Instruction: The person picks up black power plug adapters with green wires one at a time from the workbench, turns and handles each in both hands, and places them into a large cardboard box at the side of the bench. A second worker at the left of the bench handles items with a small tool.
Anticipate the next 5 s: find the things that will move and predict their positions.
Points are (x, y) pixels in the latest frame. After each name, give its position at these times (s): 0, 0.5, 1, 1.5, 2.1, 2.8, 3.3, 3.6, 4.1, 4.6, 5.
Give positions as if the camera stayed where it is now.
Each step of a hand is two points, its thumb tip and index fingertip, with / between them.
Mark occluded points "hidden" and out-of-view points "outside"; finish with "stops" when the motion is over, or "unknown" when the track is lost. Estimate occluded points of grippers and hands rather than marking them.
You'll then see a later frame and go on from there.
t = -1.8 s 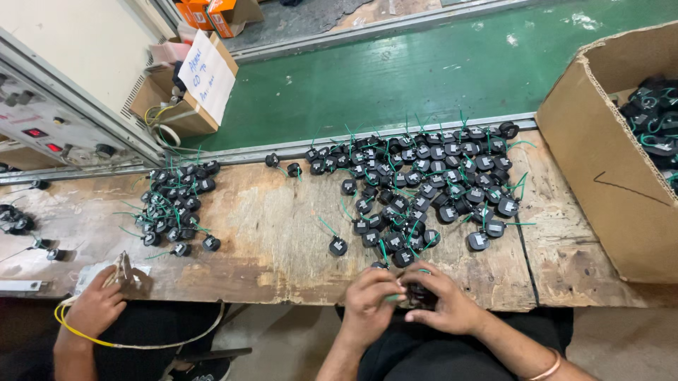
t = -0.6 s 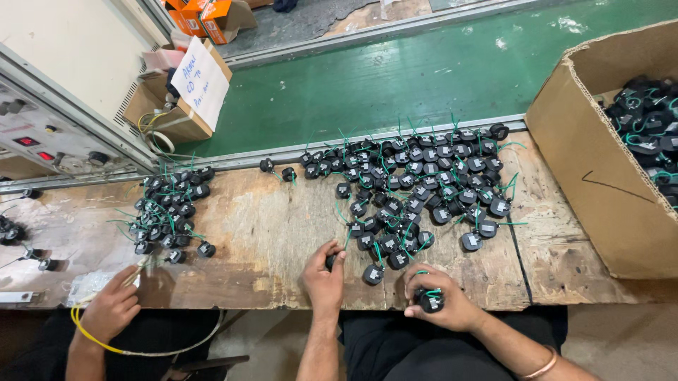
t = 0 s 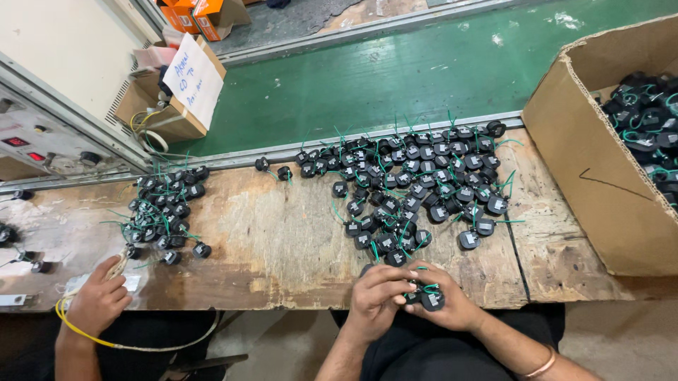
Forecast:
black adapter with green wire: (432, 300) (438, 298) (439, 274) (443, 271) (446, 275) (445, 283) (447, 279) (448, 275) (444, 279) (446, 279) (439, 288)
black adapter with green wire: (411, 295) (416, 295) (421, 262) (424, 262) (428, 266) (426, 274) (428, 268) (431, 264) (431, 260) (435, 262) (428, 272)
black adapter with green wire: (368, 270) (368, 270) (349, 273) (345, 264) (414, 282) (411, 293) (412, 290) (413, 284) hidden hidden hidden
black adapter with green wire: (362, 240) (362, 240) (362, 240) (362, 240) (362, 240) (362, 240) (361, 240) (353, 240) (413, 282) (411, 283) (404, 295)
left hand: (408, 295)/(410, 287) (356, 277)/(349, 271) (358, 265)/(358, 256) (353, 267)/(341, 255) (409, 270)/(405, 258) (399, 281)/(387, 274) (370, 261)/(371, 242) (347, 233)/(345, 225) (405, 277)/(409, 270) (405, 289)/(403, 279) (401, 287)/(393, 281)
right hand: (405, 310)/(402, 272) (409, 312)/(403, 289) (420, 278)/(407, 255) (427, 273)/(410, 252) (421, 279)/(410, 257) (418, 294)/(407, 270) (422, 290)/(409, 260) (421, 286)/(410, 252) (422, 289)/(413, 247) (415, 286)/(417, 251) (408, 297)/(411, 265)

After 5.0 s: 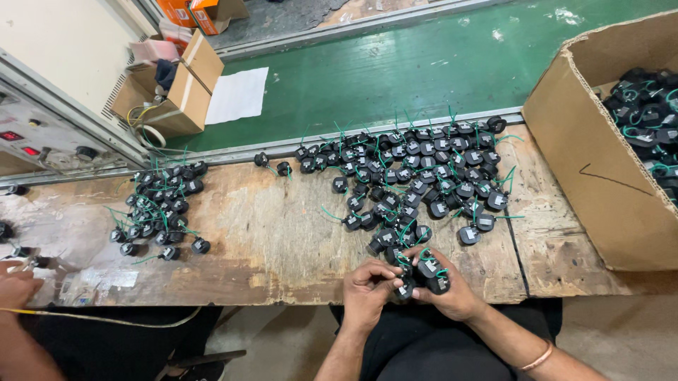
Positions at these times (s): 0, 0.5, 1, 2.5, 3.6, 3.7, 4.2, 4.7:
black adapter with green wire: (439, 284) (442, 281) (455, 269) (434, 282) (445, 275) (444, 275) (443, 275) (433, 276)
black adapter with green wire: (428, 268) (433, 264) (442, 253) (422, 264) (433, 257) (433, 257) (432, 257) (420, 253)
black adapter with green wire: (404, 290) (408, 283) (424, 279) hidden hidden hidden hidden hidden
black adapter with green wire: (352, 222) (352, 222) (352, 222) (407, 279) (405, 289) (403, 289) (401, 284) hidden
black adapter with green wire: (375, 247) (375, 247) (375, 247) (375, 247) (359, 251) (352, 250) (334, 255) (412, 285)
left hand: (400, 283)/(392, 277) (396, 275)/(402, 268) (341, 228)/(326, 207) (414, 268)/(399, 267) (365, 250)/(358, 240) (355, 254)/(349, 245) (340, 252)/(338, 245) (421, 267)/(419, 259)
right hand: (407, 292)/(410, 260) (410, 288)/(415, 257) (436, 275)/(424, 241) (402, 290)/(401, 239) (426, 287)/(413, 237) (425, 286)/(413, 238) (422, 285)/(413, 237) (420, 294)/(402, 238)

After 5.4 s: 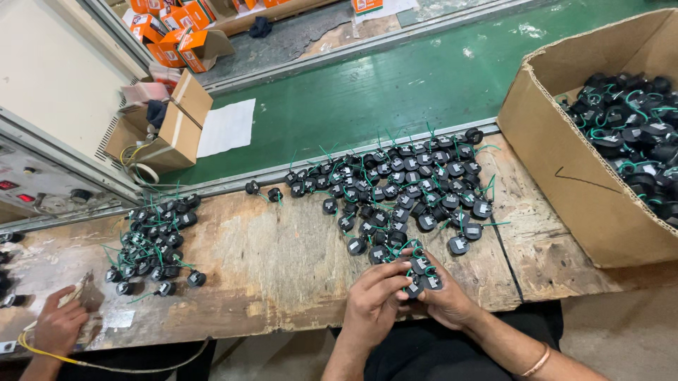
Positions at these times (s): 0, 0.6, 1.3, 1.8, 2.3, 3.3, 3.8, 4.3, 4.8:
black adapter with green wire: (432, 282) (420, 291) (438, 287) hidden hidden hidden hidden hidden hidden
black adapter with green wire: (421, 265) (406, 275) (424, 273) hidden hidden hidden hidden hidden hidden
black adapter with green wire: (412, 288) (400, 300) (404, 304) hidden hidden hidden hidden hidden hidden
black adapter with green wire: (356, 247) (356, 247) (356, 247) (356, 247) (339, 254) (422, 297) (418, 308) (421, 293) (430, 293)
black adapter with green wire: hidden hidden hidden hidden (337, 249) (337, 249) (337, 249) (345, 273) (409, 284)
left hand: (406, 289)/(406, 279) (401, 291)/(383, 294) (323, 263)/(317, 258) (351, 262)/(329, 239) (342, 246)/(339, 240) (411, 284)/(410, 279) (420, 293)/(406, 283) (359, 272)/(360, 270) (412, 301)/(408, 291)
right hand: (415, 289)/(403, 249) (408, 310)/(385, 257) (430, 296)/(407, 258) (632, 209)/outside (509, 249)/(506, 233) (409, 315)/(399, 286) (413, 318)/(409, 294) (412, 304)/(404, 277) (409, 309)/(404, 284)

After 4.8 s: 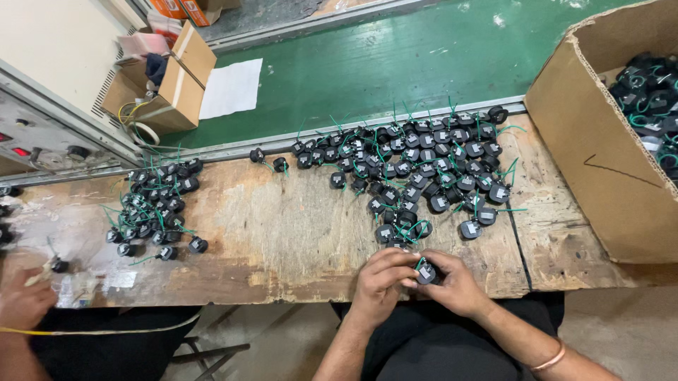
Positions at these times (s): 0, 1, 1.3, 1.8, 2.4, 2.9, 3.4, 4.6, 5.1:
black adapter with green wire: (397, 246) (385, 265) (422, 278) (437, 286) (436, 287) (434, 290) (463, 267) (467, 260) (467, 259)
black adapter with green wire: hidden hidden hidden (395, 249) (416, 280) (415, 283) (448, 261) (452, 252) (452, 251)
black adapter with green wire: hidden hidden hidden hidden (397, 248) (397, 248) (397, 248) (365, 237) (361, 243)
black adapter with green wire: hidden hidden hidden hidden hidden (390, 217) (390, 218) (347, 220) (309, 231)
left hand: (415, 281)/(412, 271) (381, 250)/(382, 245) (407, 269)/(406, 264) (380, 245)/(385, 229) (404, 271)/(404, 264) (415, 276)/(401, 271) (380, 240)/(390, 226) (352, 232)/(355, 221) (317, 230)/(308, 221)
right hand: (410, 289)/(407, 264) (411, 293)/(406, 254) (409, 299)/(408, 272) (412, 301)/(427, 283) (412, 300)/(409, 262) (412, 293)/(412, 265) (445, 279)/(432, 257) (452, 265)/(437, 246) (458, 260)/(440, 241)

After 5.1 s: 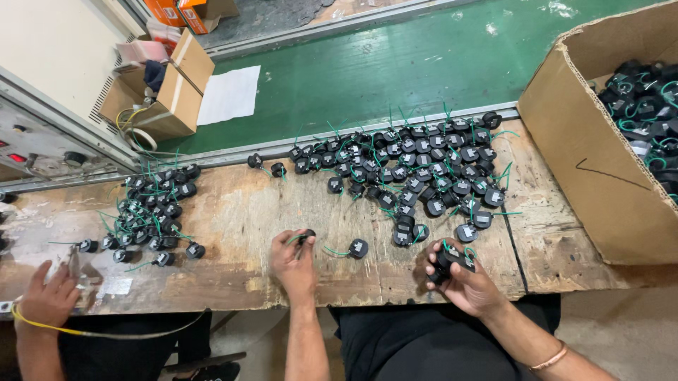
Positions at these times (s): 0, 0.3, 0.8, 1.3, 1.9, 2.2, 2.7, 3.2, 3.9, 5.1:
black adapter with green wire: (464, 262) (459, 264) (461, 266) (454, 276) (462, 269) (466, 261) (469, 260) (472, 257) (462, 264) (468, 256)
black adapter with green wire: (449, 255) (443, 253) (444, 258) (434, 271) (445, 261) (451, 250) (456, 250) (458, 246) (447, 251) (456, 241)
black adapter with green wire: (358, 249) (358, 249) (358, 249) (358, 249) (358, 249) (362, 250) (362, 247) (371, 247) (433, 274) (435, 256)
black adapter with green wire: (306, 236) (424, 278) (428, 278) (420, 293) (428, 280) (432, 268) (437, 263) (441, 260) hidden hidden
left hand: (314, 235)/(305, 226) (413, 287)/(407, 275) (421, 285)/(417, 275) (417, 283)/(412, 277) (379, 273)/(366, 255) (365, 256)/(355, 235) (356, 254)/(335, 236) (373, 243)/(374, 228) (430, 266)/(436, 260) (425, 251)/(420, 246)
right hand: (455, 264)/(437, 245) (449, 268)/(430, 247) (436, 274)/(426, 249) (429, 290)/(415, 263) (438, 278)/(426, 253) (444, 267)/(432, 238) (448, 264)/(435, 236) (450, 260)/(437, 232) (440, 272)/(429, 233) (435, 258)/(439, 216)

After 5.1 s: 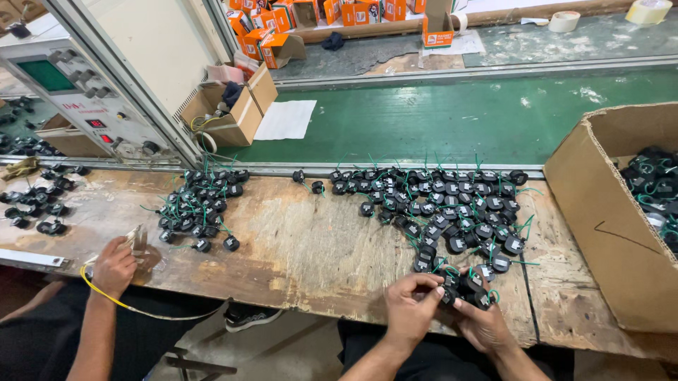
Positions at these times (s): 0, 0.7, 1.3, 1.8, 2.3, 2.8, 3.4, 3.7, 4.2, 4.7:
black adapter with green wire: (482, 300) (538, 306) hidden hidden hidden hidden hidden hidden hidden hidden
black adapter with green wire: (471, 284) (526, 288) hidden hidden hidden hidden hidden hidden hidden hidden
black adapter with green wire: (449, 293) (492, 298) hidden hidden hidden hidden hidden hidden hidden hidden
black adapter with green wire: hidden (420, 267) (426, 251) (386, 245) (441, 315) (429, 316) (436, 326) (431, 330) (436, 324) (436, 325)
left hand: (440, 289)/(436, 283) (405, 256)/(398, 244) (432, 256)/(426, 237) (379, 229)/(380, 221) (441, 292)/(445, 285) (431, 303)/(419, 297) (344, 293)/(294, 275) (348, 297)/(299, 256) (423, 268)/(398, 221) (385, 268)/(382, 262)
right hand: (449, 296)/(458, 257) (504, 300)/(522, 261) (667, 246)/outside (426, 295)/(420, 280) (420, 321)/(418, 300) (415, 327)/(418, 307) (424, 334)/(423, 320) (422, 334)/(419, 322) (426, 331)/(422, 318) (427, 331)/(424, 318)

